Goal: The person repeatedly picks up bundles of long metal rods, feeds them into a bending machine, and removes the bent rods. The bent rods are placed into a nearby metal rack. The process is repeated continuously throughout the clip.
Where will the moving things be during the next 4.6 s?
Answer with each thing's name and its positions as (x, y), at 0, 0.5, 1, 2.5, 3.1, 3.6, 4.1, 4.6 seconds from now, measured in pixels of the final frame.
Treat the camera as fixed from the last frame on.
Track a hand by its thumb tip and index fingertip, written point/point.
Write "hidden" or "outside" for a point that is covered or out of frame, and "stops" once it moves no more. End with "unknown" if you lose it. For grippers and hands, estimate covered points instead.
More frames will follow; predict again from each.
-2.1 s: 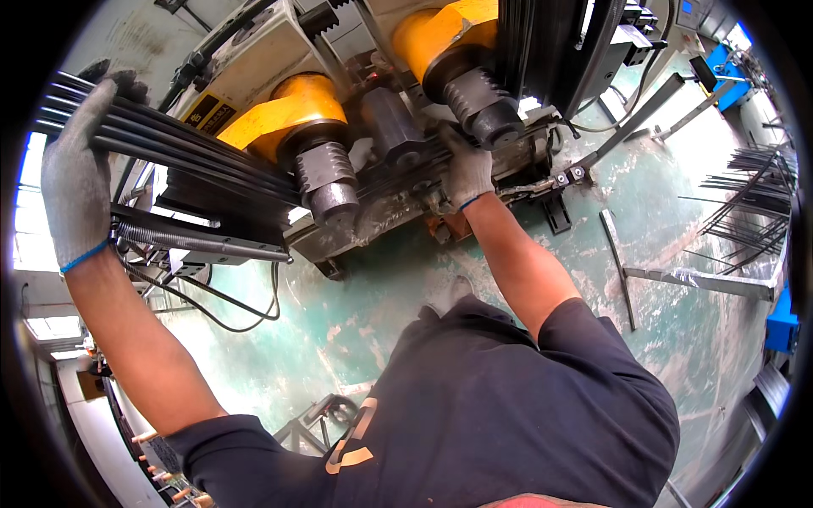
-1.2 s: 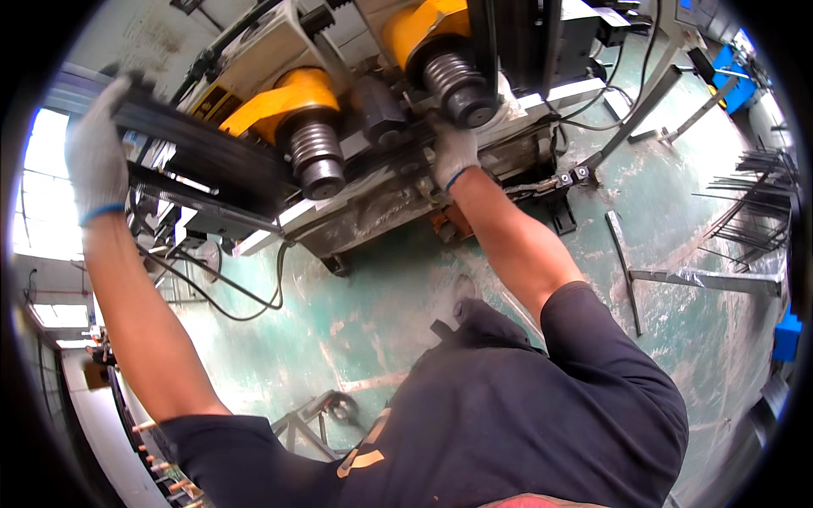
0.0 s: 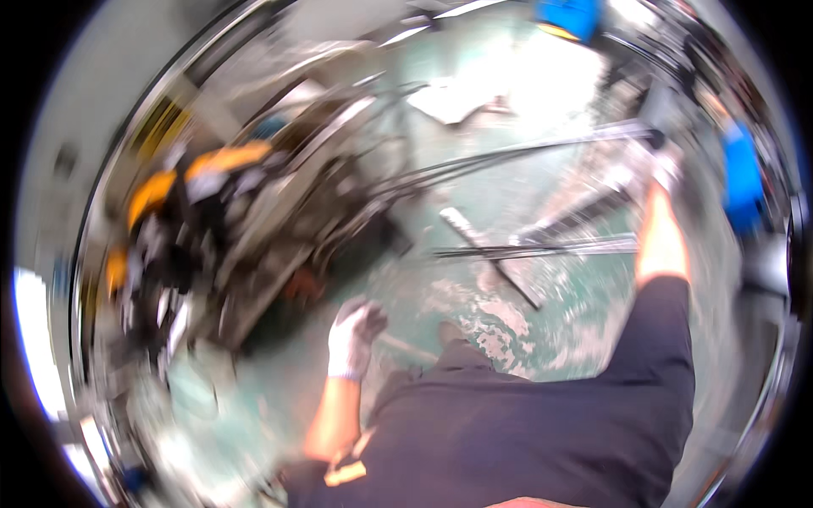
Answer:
bundle of black metal rods: hidden hidden hidden outside outside (208, 455) (166, 385) (165, 327)
left hand: (365, 310)/(366, 299) (337, 392)/(335, 387) outside outside outside (185, 485)/(185, 482) (149, 416)/(141, 410) (131, 394)/(134, 389)
right hand: (662, 140)/(665, 143) (505, 267)/(514, 253) (254, 454)/(240, 442) outside (252, 411)/(242, 409) (244, 364)/(238, 356) (187, 319)/(192, 315) (198, 247)/(220, 237)

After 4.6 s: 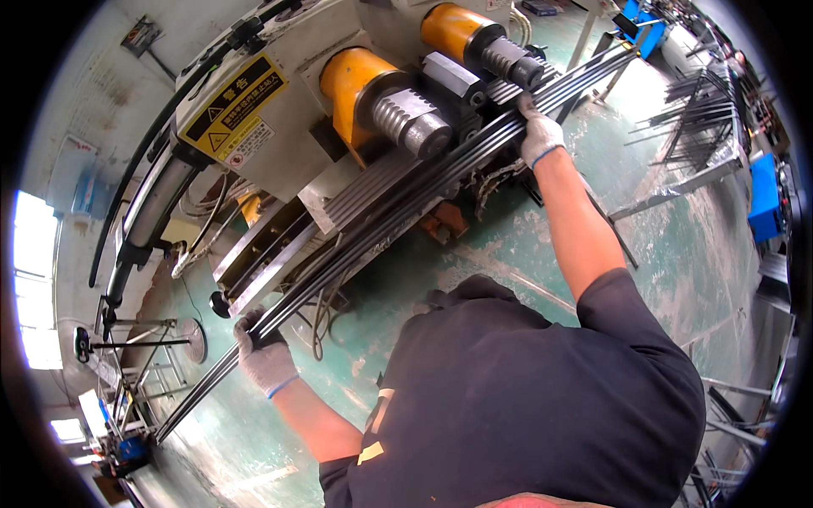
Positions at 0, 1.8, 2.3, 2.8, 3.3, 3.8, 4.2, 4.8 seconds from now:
bundle of black metal rods: (438, 174) (394, 184) (344, 218) (328, 240) (337, 242) (375, 212) (382, 192) (382, 192)
left hand: (234, 331)/(242, 320) (269, 267)/(280, 252) (199, 372)/(204, 354) (182, 391)/(179, 388) (182, 390)/(183, 385) (178, 397)/(179, 385) (219, 405)/(221, 389) (347, 322)/(342, 316)
right hand: (525, 94)/(522, 100) (496, 171)/(493, 151) (512, 223)/(510, 230) (492, 271)/(490, 271) (477, 271)/(480, 277) (482, 286)/(484, 294) (465, 252)/(470, 261) (483, 206)/(487, 212)

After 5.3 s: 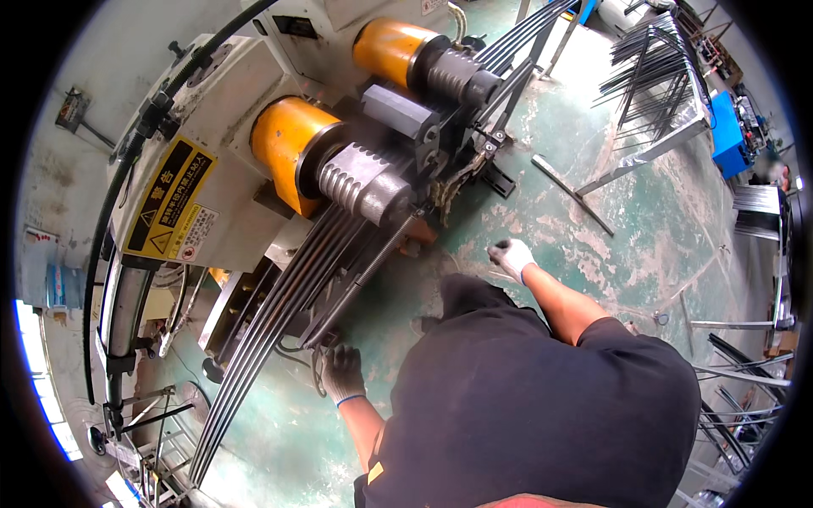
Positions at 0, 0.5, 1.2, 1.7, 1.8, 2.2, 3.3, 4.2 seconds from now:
bundle of black metal rods: (349, 222) (387, 168) (373, 185) (379, 173) (376, 175) (381, 176) (378, 179) (379, 192)
left hand: (327, 356)/(334, 346) (246, 399)/(249, 373) (103, 388)/(103, 363) (69, 98)/(82, 114) (135, 21)/(133, 55) outside/(154, 33) (168, 20)/(149, 27) (87, 82)/(97, 88)
right hand: (491, 250)/(494, 255) (442, 126)/(431, 129) (410, 112)/(405, 114) (412, 113)/(412, 111) (410, 114)/(410, 113) (411, 111)/(410, 110) (405, 117)/(410, 108) (406, 127)/(402, 125)

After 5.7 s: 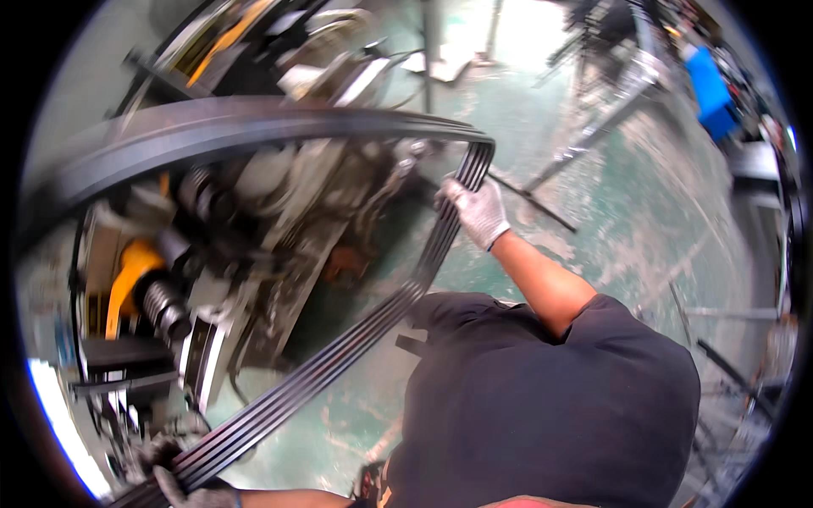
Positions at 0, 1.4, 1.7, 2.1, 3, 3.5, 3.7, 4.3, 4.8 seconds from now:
bundle of black metal rods: hidden hidden hidden hidden outside outside outside outside (326, 495)
left hand: (157, 470)/(144, 445) (468, 405)/(459, 402) (461, 501)/(451, 500) outside outside outside outside outside outside
right hand: (447, 180)/(445, 186) (520, 251)/(524, 238) (405, 434)/(380, 426) outside outside outside outside (415, 358)/(405, 361) (353, 307)/(335, 312)

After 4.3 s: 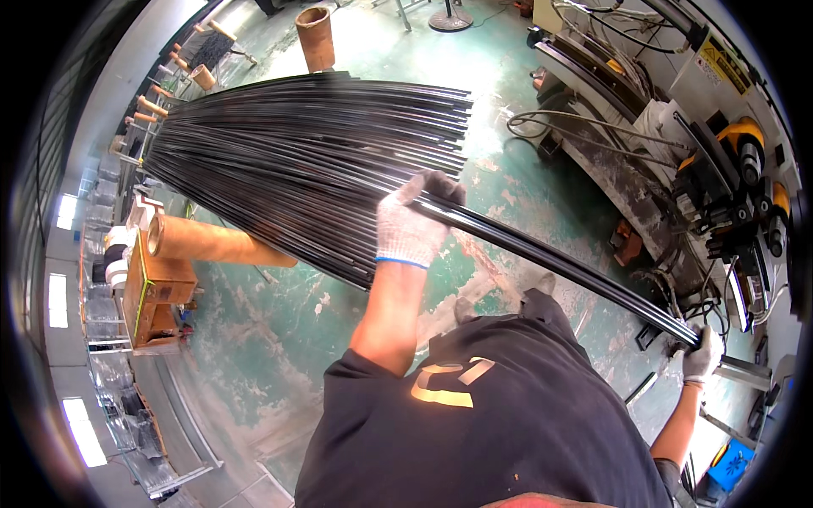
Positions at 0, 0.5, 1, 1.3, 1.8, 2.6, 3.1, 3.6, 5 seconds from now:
bundle of black metal rods: (426, 203) (587, 218) (669, 196) (695, 191) (699, 186) (698, 180) (698, 177) (720, 164) (654, 59)
left hand: (414, 172)/(429, 173) (619, 142)/(614, 122) (620, 41)/(625, 43) (615, 37)/(624, 53) (666, 83)/(671, 92) (647, 75)/(654, 83) (634, 61)/(640, 66) (642, 60)/(650, 69) outside
right hand: (700, 341)/(702, 334) (714, 300)/(711, 283) (744, 279)/(743, 275) (754, 254)/(752, 253) (751, 229)/(746, 226) (753, 228)/(749, 227) (749, 234)/(743, 231) (705, 276)/(713, 271) (650, 255)/(645, 256)

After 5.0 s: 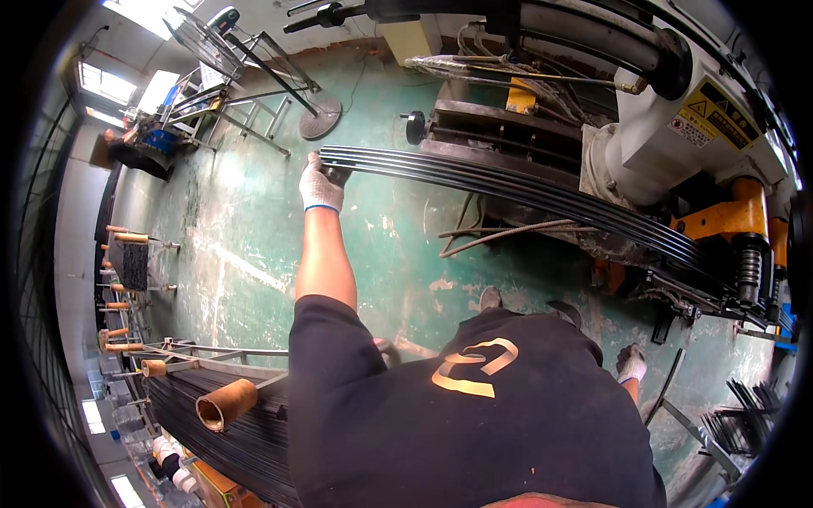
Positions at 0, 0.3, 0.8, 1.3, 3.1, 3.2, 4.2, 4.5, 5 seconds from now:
bundle of black metal rods: (616, 218) (614, 221) (594, 212) (663, 239) (712, 259) (712, 259) (729, 267) stops
left hand: (309, 154)/(323, 150) (325, 156)/(326, 147) (324, 152)/(334, 146) (309, 164)/(327, 155) (525, 212)/(531, 204) (530, 206)/(536, 199) unknown
right hand: (635, 343)/(630, 351) (624, 340)/(619, 347) (620, 351)/(617, 354) (626, 320)/(622, 326) (692, 332)/(689, 331) (699, 329)/(696, 328) (756, 272)/(754, 264) (759, 279)/(759, 271) (758, 280)/(758, 274)

